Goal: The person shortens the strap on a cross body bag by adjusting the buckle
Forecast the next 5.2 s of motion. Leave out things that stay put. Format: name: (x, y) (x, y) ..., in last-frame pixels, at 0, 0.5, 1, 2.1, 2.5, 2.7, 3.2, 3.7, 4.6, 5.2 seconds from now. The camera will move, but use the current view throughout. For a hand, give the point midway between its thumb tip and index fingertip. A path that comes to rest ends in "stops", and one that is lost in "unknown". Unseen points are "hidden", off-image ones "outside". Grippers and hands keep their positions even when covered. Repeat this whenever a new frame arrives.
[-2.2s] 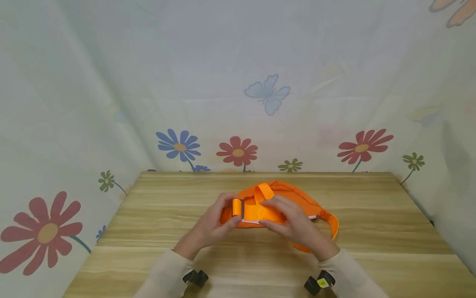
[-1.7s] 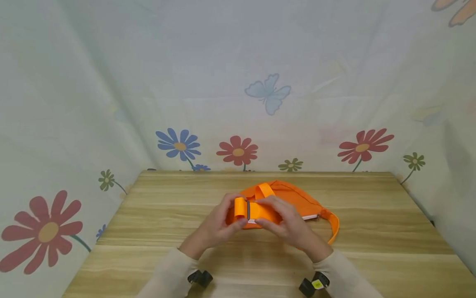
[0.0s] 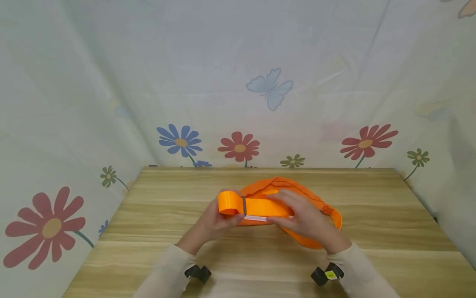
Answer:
left hand: (240, 206) (240, 204) (242, 207) (245, 213) (244, 215) (243, 213) (224, 213) (205, 214) (190, 213) (236, 207)
right hand: (261, 209) (263, 208) (255, 210) (249, 213) (251, 215) (252, 214) (260, 210) (261, 210) (262, 211) (253, 208)

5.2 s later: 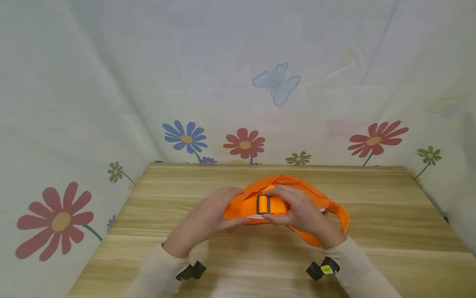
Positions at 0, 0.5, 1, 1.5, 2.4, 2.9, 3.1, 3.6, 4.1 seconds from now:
left hand: (241, 204) (250, 206) (246, 207) (248, 203) (252, 203) (245, 202) (243, 202) (246, 204) (251, 208)
right hand: (258, 205) (266, 206) (275, 208) (269, 207) (260, 209) (268, 206) (271, 208) (265, 210) (260, 211)

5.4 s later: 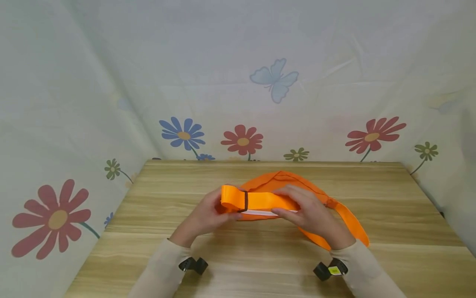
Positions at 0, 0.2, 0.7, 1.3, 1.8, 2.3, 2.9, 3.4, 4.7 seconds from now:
left hand: (238, 203) (237, 200) (246, 203) (249, 204) (251, 206) (250, 208) (236, 209) (212, 211) (220, 210)
right hand: (266, 203) (265, 203) (259, 204) (255, 204) (253, 207) (258, 210) (261, 210) (265, 207) (256, 208)

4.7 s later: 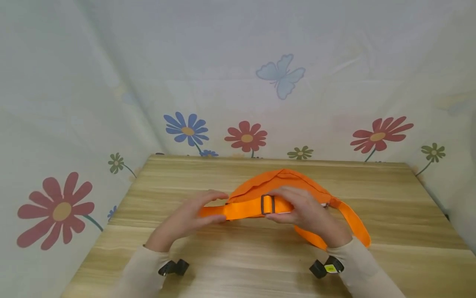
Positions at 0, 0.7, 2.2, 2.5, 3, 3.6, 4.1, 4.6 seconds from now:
left hand: (223, 207) (250, 206) (247, 199) (251, 202) (249, 201) stops

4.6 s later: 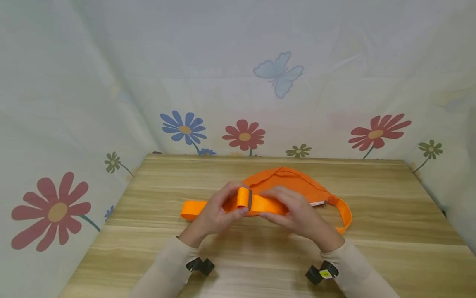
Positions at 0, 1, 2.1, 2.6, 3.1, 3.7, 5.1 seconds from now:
left hand: (245, 198) (243, 200) (241, 197) (244, 197) (249, 203) (248, 204) (222, 209)

